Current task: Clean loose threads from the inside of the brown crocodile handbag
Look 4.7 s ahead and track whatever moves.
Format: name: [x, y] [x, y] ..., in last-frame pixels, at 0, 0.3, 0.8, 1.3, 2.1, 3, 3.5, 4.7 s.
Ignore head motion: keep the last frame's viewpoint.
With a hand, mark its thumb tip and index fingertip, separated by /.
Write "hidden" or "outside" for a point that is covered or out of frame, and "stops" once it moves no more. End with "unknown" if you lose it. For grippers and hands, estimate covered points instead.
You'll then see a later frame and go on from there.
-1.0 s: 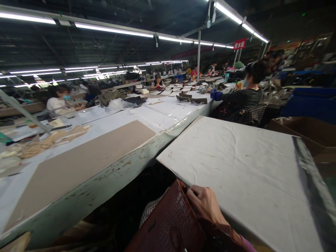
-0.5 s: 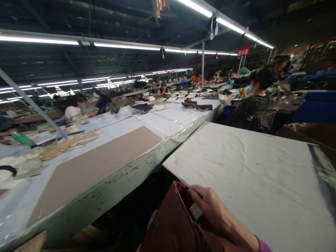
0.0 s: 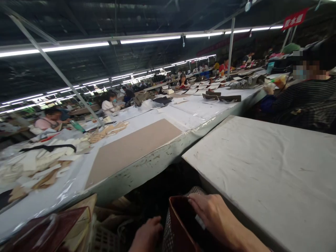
brown crocodile handbag: [188, 225] [186, 229] [195, 230] [198, 235] [199, 241] [199, 238] [196, 237] [199, 236]
left hand: [155, 227]/[159, 225] [165, 206]/[166, 203] [178, 200]/[181, 202] [181, 199]/[185, 205] [177, 207]/[181, 211] [185, 205]/[186, 208] [181, 203]/[181, 209] [182, 202]/[184, 207]
right hand: [193, 199]/[191, 209] [189, 201]/[184, 206] [194, 208]/[185, 200] [198, 210]/[188, 206] [195, 208]/[186, 204] [195, 205]/[188, 201] stops

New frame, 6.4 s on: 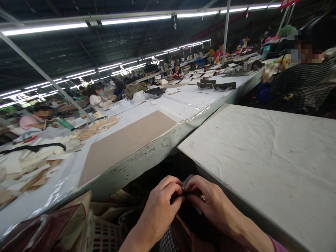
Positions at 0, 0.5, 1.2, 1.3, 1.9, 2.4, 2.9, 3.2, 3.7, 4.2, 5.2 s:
brown crocodile handbag: [193, 227] [196, 227] [193, 219] [194, 220] [196, 224] [193, 225] [193, 224] [195, 224] [197, 226] [192, 227] [191, 226]
left hand: [181, 198]/[180, 200] [183, 200]/[184, 205] [180, 195]/[181, 202] [181, 194]/[181, 201] [181, 193]/[180, 201] [182, 202]/[178, 194] [174, 202]/[173, 201] [175, 198]/[178, 201] [175, 197]/[178, 204] [179, 196]/[171, 200] [169, 201]/[170, 207]
right hand: [191, 197]/[188, 195] [193, 198]/[189, 197] [191, 195]/[180, 189] [190, 195]/[180, 187] [191, 194]/[183, 199] [184, 198]/[186, 202] [184, 196]/[184, 199] [185, 196]/[185, 197] [186, 198]/[178, 198] unknown

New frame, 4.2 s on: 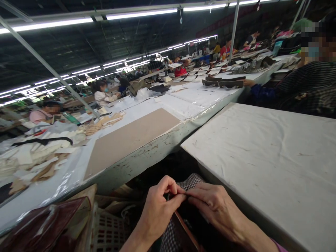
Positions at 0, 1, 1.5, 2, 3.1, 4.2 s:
brown crocodile handbag: [196, 227] [195, 226] [199, 232] [199, 230] [206, 230] [217, 227]
left hand: [183, 195]/[175, 198] [173, 200]/[174, 205] [178, 209]/[178, 207] [179, 205]/[177, 207] [183, 200]/[181, 211] [188, 194]/[186, 203]

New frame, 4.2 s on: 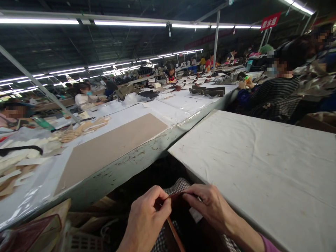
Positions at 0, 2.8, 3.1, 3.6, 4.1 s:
brown crocodile handbag: [193, 227] [159, 217] [179, 211] [184, 217] [175, 216]
left hand: [168, 198]/[166, 207] [121, 209]/[128, 220] [148, 197]/[156, 204] [153, 203]/[161, 208] [156, 203]/[157, 200]

